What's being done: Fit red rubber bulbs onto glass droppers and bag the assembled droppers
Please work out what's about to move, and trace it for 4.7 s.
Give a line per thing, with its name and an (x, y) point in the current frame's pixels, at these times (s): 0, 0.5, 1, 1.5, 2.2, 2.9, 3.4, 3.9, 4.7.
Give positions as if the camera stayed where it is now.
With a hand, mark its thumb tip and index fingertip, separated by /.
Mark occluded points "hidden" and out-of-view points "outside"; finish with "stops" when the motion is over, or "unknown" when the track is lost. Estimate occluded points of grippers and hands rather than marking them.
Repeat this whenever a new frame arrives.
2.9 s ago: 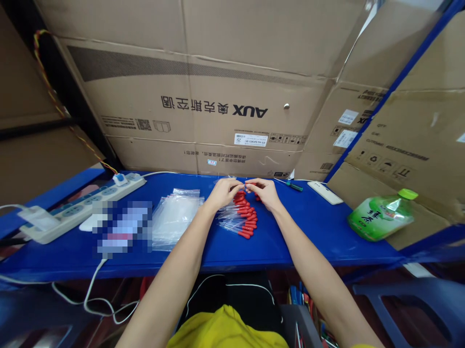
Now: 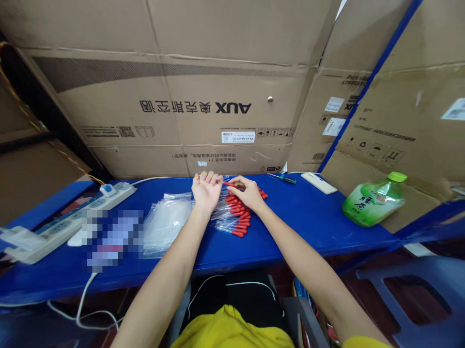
red rubber bulb: (228, 184) (227, 186) (227, 186) (225, 184) (227, 186) (227, 183) (226, 184) (233, 191) (234, 192)
clear glass dropper tube: (217, 182) (217, 184) (217, 184) (216, 183) (217, 184) (217, 182) (216, 183) (222, 192) hidden
left hand: (198, 170)/(203, 181) (200, 172)/(202, 183) (200, 172)/(203, 184) (197, 170)/(200, 183) (200, 171)/(203, 183) (198, 174)/(202, 182) (201, 173)/(203, 181) (219, 181)/(219, 183) (229, 185)/(230, 189)
right hand: (228, 189)/(229, 185) (226, 188)/(226, 186) (225, 188)/(226, 187) (226, 188)/(228, 187) (226, 189)/(229, 188) (229, 187)/(229, 184) (229, 187)/(228, 185) (229, 190)/(230, 193) (243, 188)/(242, 190)

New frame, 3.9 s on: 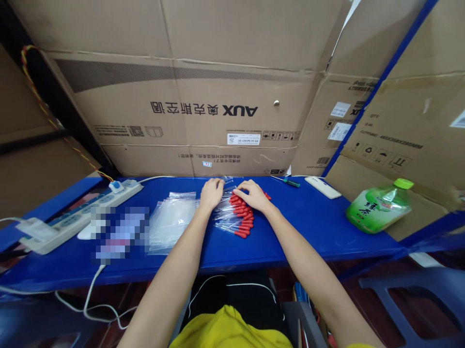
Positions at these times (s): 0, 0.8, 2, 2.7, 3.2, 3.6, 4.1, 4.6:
red rubber bulb: hidden hidden hidden (266, 189) (249, 178) (242, 180) stops
left hand: (223, 181)/(224, 184) (233, 186)/(234, 190) (236, 185)/(235, 188) (237, 185)/(237, 189) (235, 182)/(237, 188) (238, 182)/(239, 188) (238, 183)/(241, 187) (238, 186)/(241, 187)
right hand: (234, 191)/(234, 194) (247, 190)/(246, 191) (255, 198)/(261, 191) (265, 191)/(263, 189) (248, 179)/(249, 178) (240, 182)/(240, 183) stops

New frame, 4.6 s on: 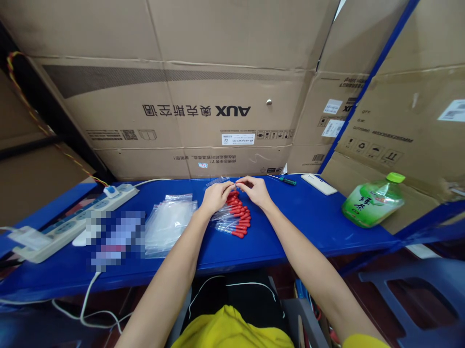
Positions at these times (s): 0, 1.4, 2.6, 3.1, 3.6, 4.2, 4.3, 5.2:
red rubber bulb: (238, 184) (239, 183) (238, 180) (238, 181) (238, 179) (226, 189) stops
clear glass dropper tube: (229, 186) (229, 183) (228, 180) (228, 182) (226, 179) (216, 187) stops
left hand: (234, 186)/(237, 187) (229, 182)/(233, 187) (230, 180)/(232, 181) (230, 180)/(233, 184) (212, 167)/(218, 171) (202, 171)/(204, 185) stops
right hand: (236, 185)/(236, 184) (239, 183)/(237, 182) (240, 182)/(239, 180) (239, 183)/(240, 181) (237, 182)/(238, 179) (225, 192)/(225, 192) stops

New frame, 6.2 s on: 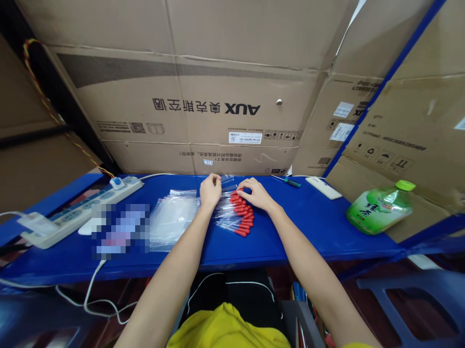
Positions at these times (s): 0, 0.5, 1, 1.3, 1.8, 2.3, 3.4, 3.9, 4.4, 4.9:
red rubber bulb: hidden hidden hidden hidden hidden (263, 186) (238, 177) (242, 178) stops
left hand: (219, 179)/(221, 180) (224, 190)/(229, 193) (225, 190)/(229, 193) (227, 183)/(230, 179) (218, 167)/(224, 175) (206, 172)/(211, 177) (211, 169)/(221, 174) (219, 169)/(227, 174) (222, 167)/(228, 174) (223, 167)/(229, 174)
right hand: (238, 192)/(238, 194) (249, 182)/(245, 183) (245, 190)/(243, 190) (248, 183)/(246, 184) (239, 184)/(239, 184) (261, 186)/(260, 186) (239, 181)/(239, 179) stops

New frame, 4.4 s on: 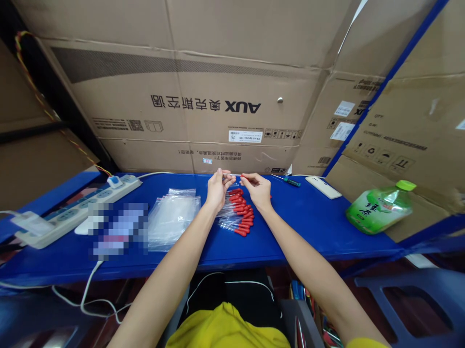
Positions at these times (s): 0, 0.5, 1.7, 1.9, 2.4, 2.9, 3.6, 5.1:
red rubber bulb: (243, 177) (244, 177) (243, 179) (243, 179) (244, 178) (244, 176) (243, 177) (230, 183)
clear glass dropper tube: (232, 175) (231, 175) (232, 175) (232, 176) (233, 176) (233, 174) (233, 175) (219, 182)
left hand: (221, 166)/(228, 173) (222, 166)/(228, 173) (223, 165)/(230, 172) (224, 165)/(230, 173) (225, 166)/(231, 174) (224, 168)/(229, 173) (224, 166)/(229, 174) (202, 167)/(202, 179)
right hand: (241, 178)/(242, 176) (241, 178)/(242, 177) (240, 179)/(244, 178) (241, 180)/(243, 178) (242, 180)/(244, 176) (243, 178)/(243, 176) (242, 178)/(243, 178) (229, 187)/(230, 187)

